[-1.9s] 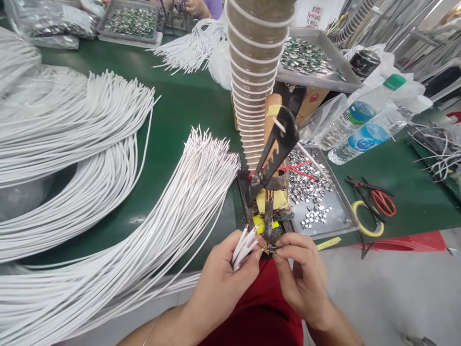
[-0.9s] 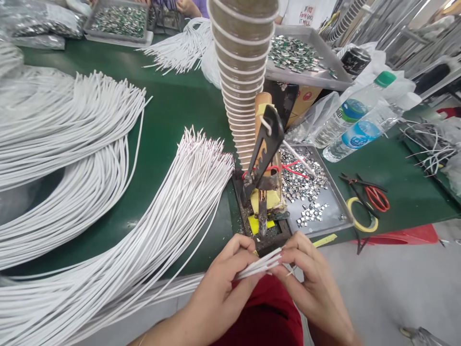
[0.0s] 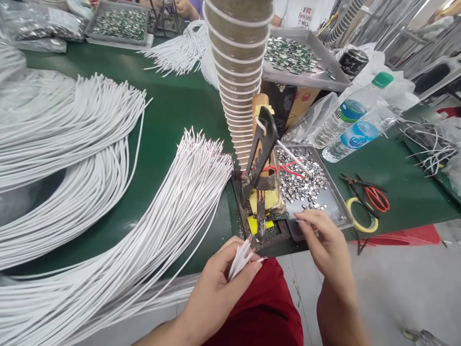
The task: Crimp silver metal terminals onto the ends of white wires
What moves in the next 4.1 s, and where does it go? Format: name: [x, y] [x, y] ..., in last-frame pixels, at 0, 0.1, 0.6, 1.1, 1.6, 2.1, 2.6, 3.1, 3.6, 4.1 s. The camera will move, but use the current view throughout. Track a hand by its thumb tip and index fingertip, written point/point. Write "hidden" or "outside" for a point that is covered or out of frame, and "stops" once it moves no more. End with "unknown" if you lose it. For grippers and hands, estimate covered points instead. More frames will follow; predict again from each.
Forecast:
bunch of white wires: [241, 258] [240, 258] [239, 250] [234, 240] [231, 239] [236, 250] [255, 267] [259, 264] [248, 263] [244, 252]
silver metal terminal: [294, 217] [286, 227] [266, 251] [267, 243] [266, 242] [267, 253] hidden hidden hidden hidden
silver metal terminal: hidden hidden hidden hidden hidden hidden hidden hidden [299, 215] [265, 250]
left hand: [256, 258]/[255, 271] [256, 256]/[252, 269] [259, 254]/[253, 264] [256, 246]/[253, 255] [256, 247]/[250, 256] [257, 256]/[252, 264] [257, 272]/[259, 282] [261, 268]/[267, 282] [259, 265]/[260, 275] [260, 253]/[258, 259]
right hand: [302, 221]/[293, 216] [293, 231]/[286, 230] [274, 253]/[268, 255] [277, 252]/[271, 253] [272, 252]/[267, 250] [276, 258]/[273, 258] [263, 263]/[260, 270] [272, 264]/[267, 271] [300, 216]/[298, 219] [273, 255]/[266, 255]

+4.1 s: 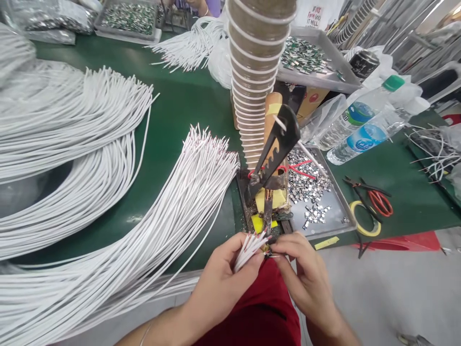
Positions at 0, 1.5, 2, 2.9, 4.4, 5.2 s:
bunch of white wires: [249, 250] [249, 251] [261, 264] [256, 263] [246, 253] [238, 238]
silver metal terminal: hidden hidden hidden hidden [270, 253] [271, 243]
left hand: [264, 252]/[262, 257] [263, 257]/[260, 266] [268, 269]/[277, 278] [264, 264]/[271, 279] [266, 258]/[260, 263] [260, 245]/[254, 254]
right hand: [277, 254]/[270, 253] [277, 259]/[274, 254] [285, 257]/[280, 258] [313, 191]/[304, 183] [278, 255]/[272, 255] [279, 250]/[274, 252]

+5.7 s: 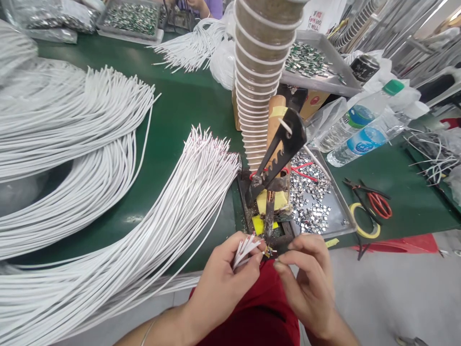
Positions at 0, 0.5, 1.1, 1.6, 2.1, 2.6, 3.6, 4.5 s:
bunch of white wires: [245, 251] [246, 249] [248, 255] [260, 265] [263, 269] [251, 266] [241, 242] [243, 246]
left hand: [263, 254]/[257, 264] [261, 249]/[257, 258] [261, 258]/[259, 264] [260, 268]/[271, 273] [263, 269]/[274, 279] [261, 265]/[261, 278] [259, 249]/[255, 257] [262, 250]/[256, 258]
right hand: [282, 258]/[279, 260] [285, 253]/[279, 251] [281, 258]/[277, 259] [272, 263]/[272, 270] [289, 255]/[280, 257] [299, 216]/[296, 217] [282, 256]/[277, 256] [281, 255]/[277, 258]

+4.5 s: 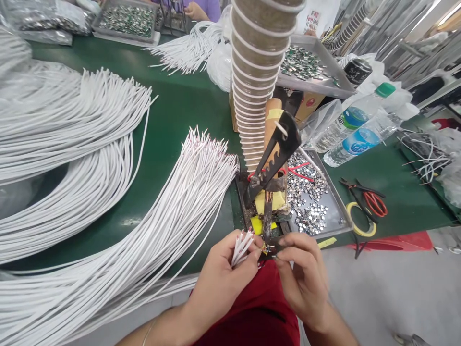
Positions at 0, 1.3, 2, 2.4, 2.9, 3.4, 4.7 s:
bunch of white wires: [242, 247] [247, 255] [261, 263] [269, 276] [252, 262] [245, 251] [240, 245]
silver metal terminal: hidden hidden hidden hidden hidden [281, 244] [270, 245]
left hand: [261, 251]/[255, 259] [261, 255]/[261, 259] [269, 265]/[275, 279] [273, 271]/[279, 295] [262, 261]/[264, 270] [260, 253]/[258, 266] [261, 248]/[257, 257]
right hand: [280, 255]/[276, 258] [281, 256]/[280, 253] [279, 257]/[276, 259] [280, 274]/[273, 279] [293, 209]/[293, 209] [287, 246]/[281, 245] [277, 251]/[272, 252]

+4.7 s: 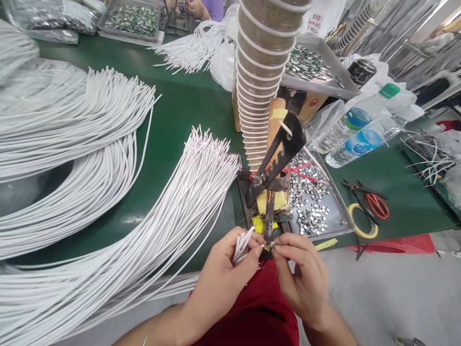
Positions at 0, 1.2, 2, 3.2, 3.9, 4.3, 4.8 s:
bunch of white wires: [242, 244] [242, 249] [266, 262] [243, 253] [237, 244] [235, 239] [238, 245]
silver metal terminal: hidden hidden hidden [294, 229] [275, 247] stops
left hand: [262, 247]/[259, 256] [260, 247]/[259, 253] [262, 266]/[271, 284] [261, 254]/[256, 265] [262, 248]/[256, 256] [262, 242]/[254, 253] [262, 253]/[258, 259]
right hand: [279, 251]/[274, 252] [278, 250]/[274, 250] [277, 258]/[276, 264] [299, 233]/[295, 233] [285, 252]/[278, 254] [278, 250]/[274, 252] [280, 253]/[274, 254]

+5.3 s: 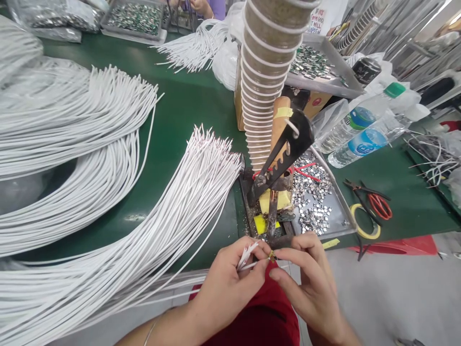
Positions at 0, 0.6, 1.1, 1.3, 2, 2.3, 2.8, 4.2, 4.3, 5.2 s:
bunch of white wires: [246, 257] [267, 265] [261, 263] [251, 256] [250, 252] [245, 249] [243, 236] [265, 264] [269, 269] [251, 259]
left hand: [265, 261]/[266, 268] [265, 264]/[276, 286] [265, 259]/[269, 288] [262, 259]/[271, 268] [265, 253]/[263, 263] [268, 254]/[260, 261] [268, 244]/[258, 252] [265, 266]/[275, 281] [269, 267]/[276, 288] [264, 256]/[260, 269]
right hand: [278, 264]/[275, 254] [278, 264]/[273, 268] [305, 210]/[299, 209] [299, 204]/[298, 208] [282, 250]/[277, 249] [282, 253]/[273, 251] [285, 251]/[278, 254] [275, 261]/[274, 266] [276, 262]/[274, 271] [307, 223]/[300, 217]

